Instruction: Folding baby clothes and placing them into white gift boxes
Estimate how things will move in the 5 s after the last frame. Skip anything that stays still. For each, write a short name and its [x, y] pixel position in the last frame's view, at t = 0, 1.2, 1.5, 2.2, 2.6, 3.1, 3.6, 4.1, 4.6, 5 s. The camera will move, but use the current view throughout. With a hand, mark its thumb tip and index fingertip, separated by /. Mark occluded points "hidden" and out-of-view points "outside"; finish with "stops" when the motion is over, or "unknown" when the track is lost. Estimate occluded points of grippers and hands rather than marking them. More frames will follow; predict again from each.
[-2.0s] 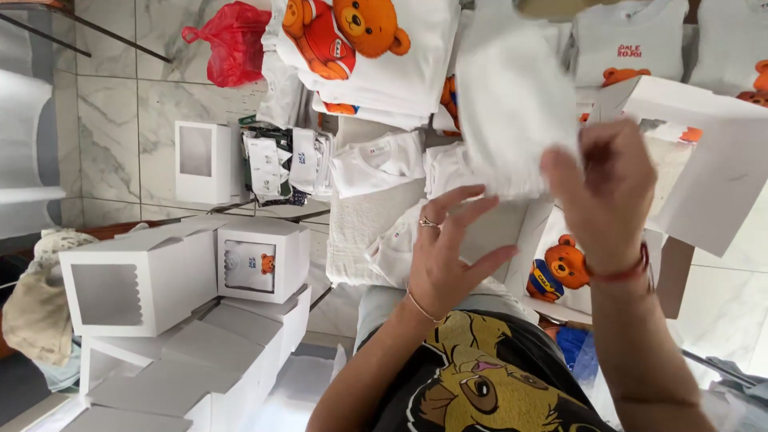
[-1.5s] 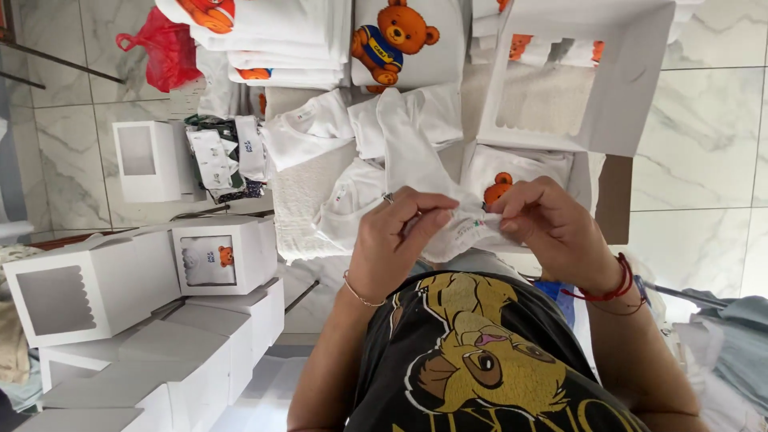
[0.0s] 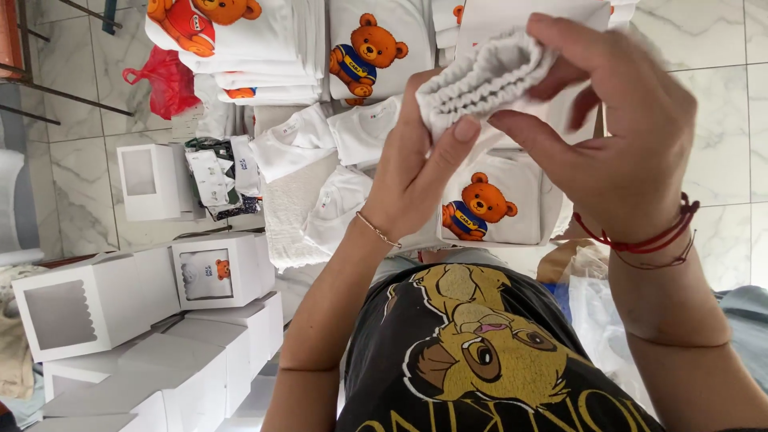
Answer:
white baby pants: [482, 84] [503, 200] [508, 201] [518, 221] [515, 206] [535, 213] [489, 181] [472, 177] [468, 183] [468, 183]
left hand: [469, 122]/[464, 79] [490, 168]/[500, 161] [502, 183]/[488, 198] [494, 207]/[500, 196] [482, 188]/[486, 182] [493, 195]/[514, 177] [428, 181]/[430, 171] [323, 201]/[318, 197] [306, 206]/[304, 204] [315, 220]/[302, 176]
right hand: [487, 106]/[538, 22] [503, 216]/[517, 194] [519, 220]/[536, 216] [536, 227]/[562, 164] [510, 236]/[512, 225] [550, 225]/[543, 214] [465, 188]/[486, 178] [447, 197]/[448, 174] [358, 188]/[370, 177] [324, 163]/[325, 169]

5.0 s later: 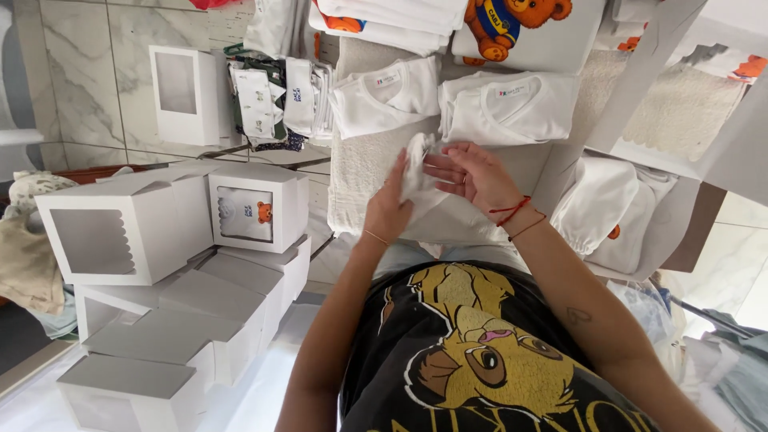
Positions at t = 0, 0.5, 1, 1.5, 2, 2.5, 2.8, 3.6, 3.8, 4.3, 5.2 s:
folded white baby wrap shirt: [420, 178] [468, 187] [639, 219] [652, 214] [652, 205] [643, 217] stops
white baby cap with blue lettering: [301, 96] [301, 96] [301, 96] [301, 96] [301, 96] [301, 96] [302, 95] [434, 175] [544, 219] [605, 202] [605, 199]
left hand: [408, 206]/[406, 152] [464, 253]/[469, 177] [562, 251]/[593, 233] [576, 215]/[587, 185] [575, 264]/[564, 230] [311, 174]/[317, 168] [299, 125]/[289, 114] [404, 193]/[412, 144] [508, 237]/[547, 190] [596, 228]/[624, 208] [598, 240]/[617, 188]
right hand: [448, 153]/[446, 158] [479, 199]/[482, 175] [667, 207]/[676, 202] [630, 229]/[680, 202] [586, 237]/[627, 197] [474, 225]/[481, 218] [336, 222]/[329, 199] [438, 169]/[433, 164] [544, 210]/[554, 196] [667, 214]/[686, 181] [617, 228]/[651, 186]

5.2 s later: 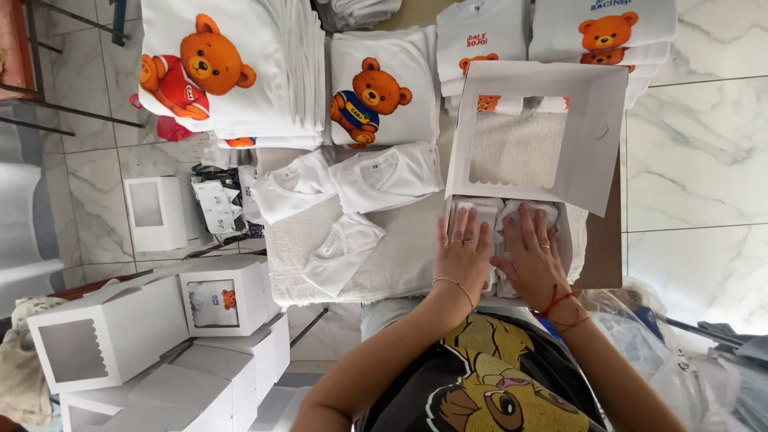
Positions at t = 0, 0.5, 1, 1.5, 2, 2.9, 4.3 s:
white gift box with window lid: [514, 202] [514, 202] [514, 202] [521, 197] [545, 245] stops
bunch of Dale Rojo bear shirts: [480, 42] [480, 42] [480, 42] [480, 42] [480, 42] [483, 22] [497, 39]
left hand: [482, 272]/[482, 222] [445, 276]/[439, 233] [438, 271]/[430, 232] [459, 154]/[446, 136] [474, 102]/[475, 85] [471, 41]/[476, 27] [606, 44]/outside
right hand: [490, 258]/[507, 215] [561, 225]/[551, 215] [641, 103]/[629, 95] [619, 135]/[629, 117] [680, 187]/[634, 173] [622, 123]/[612, 115] [675, 93]/[668, 83]

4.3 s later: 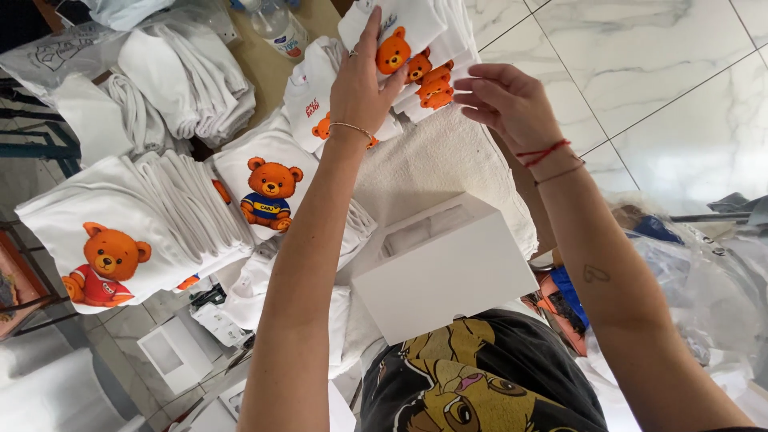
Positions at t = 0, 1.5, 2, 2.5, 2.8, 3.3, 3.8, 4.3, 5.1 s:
bunch of Dale Racing bear shirts: [394, 30] [406, 26] [405, 21] [413, 51] [398, 53] [401, 53] [399, 55] [389, 51] [365, 38]
left hand: [403, 64]/[380, 14] [410, 79]/[405, 14] [409, 61]/[390, 8] [428, 94]/[408, 29] [409, 58]/[383, 55] [406, 55]/[397, 23] [370, 92]/[377, 27] [382, 88]/[363, 34] [363, 32]/[351, 41]
right hand: [473, 83]/[468, 72] [485, 61]/[473, 74] [494, 30]/[478, 56] [472, 52]/[467, 61] [476, 52]/[471, 58] [527, 92]/[518, 92] [530, 106]/[521, 101] [466, 59]/[464, 48] [528, 98]/[517, 77]

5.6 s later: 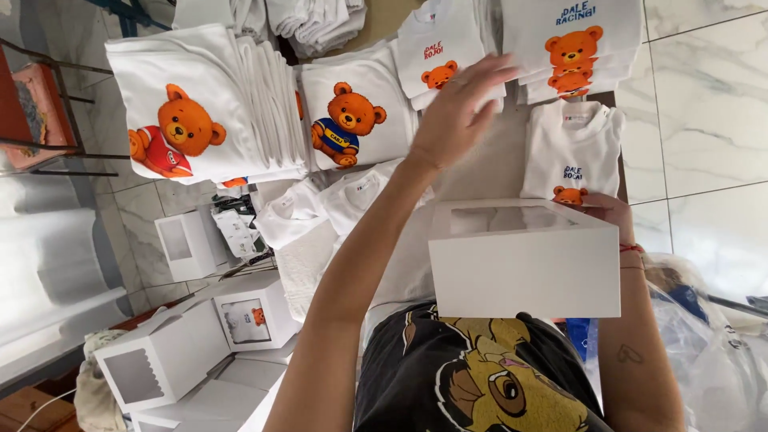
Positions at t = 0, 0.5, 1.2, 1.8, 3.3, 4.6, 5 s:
Dale Boca bear baby shirt: [572, 154] [575, 159] [574, 156] [578, 150] [582, 150] stops
bunch of Dale Rojo bear shirts: [438, 50] [438, 50] [438, 50] [429, 29] [434, 22] [426, 37] [426, 37]
bunch of Dale Racing bear shirts: [571, 30] [571, 30] [571, 30] [571, 30] [571, 30] [571, 30] outside
left hand: [485, 101]/[510, 74] [401, 238]/[402, 235] [428, 130]/[425, 117] [432, 60]/[417, 21] [448, 69]/[405, 1] [553, 78]/outside [567, 6]/outside
right hand: [585, 199]/[575, 192] [594, 174]/[602, 167] [570, 175]/[571, 152] [575, 174]/[574, 152] [578, 175]/[575, 155] [634, 74]/[633, 66] [657, 54]/[658, 24]

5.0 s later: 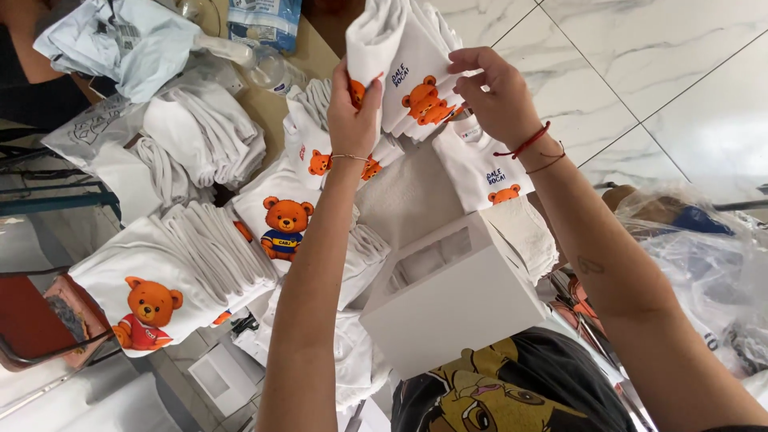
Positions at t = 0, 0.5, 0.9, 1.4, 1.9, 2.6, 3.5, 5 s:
white gift box with window lid: [448, 292] [448, 292] [448, 292] [448, 292] [451, 276] [446, 287] [459, 276] [471, 269]
Dale Boca bear baby shirt: [414, 72] [403, 69] [448, 69] [630, 322] [473, 324] [438, 348] [436, 363] [456, 293]
bunch of Dale Racing bear shirts: [372, 50] [338, 54] [372, 30] [428, 106] stops
left hand: [376, 84]/[357, 56] [339, 72]/[331, 57] [373, 80]/[370, 26] [407, 409]/[395, 325] [374, 308]/[356, 283] [379, 341]/[351, 307] [397, 357]/[355, 321] [417, 317]/[396, 293]
right hand: [464, 84]/[450, 63] [418, 65]/[445, 52] [492, 82]/[500, 58] [689, 347]/[672, 310] [537, 339]/[541, 334] [493, 321]/[483, 306] [560, 272]/[545, 276] [506, 254]/[508, 245]

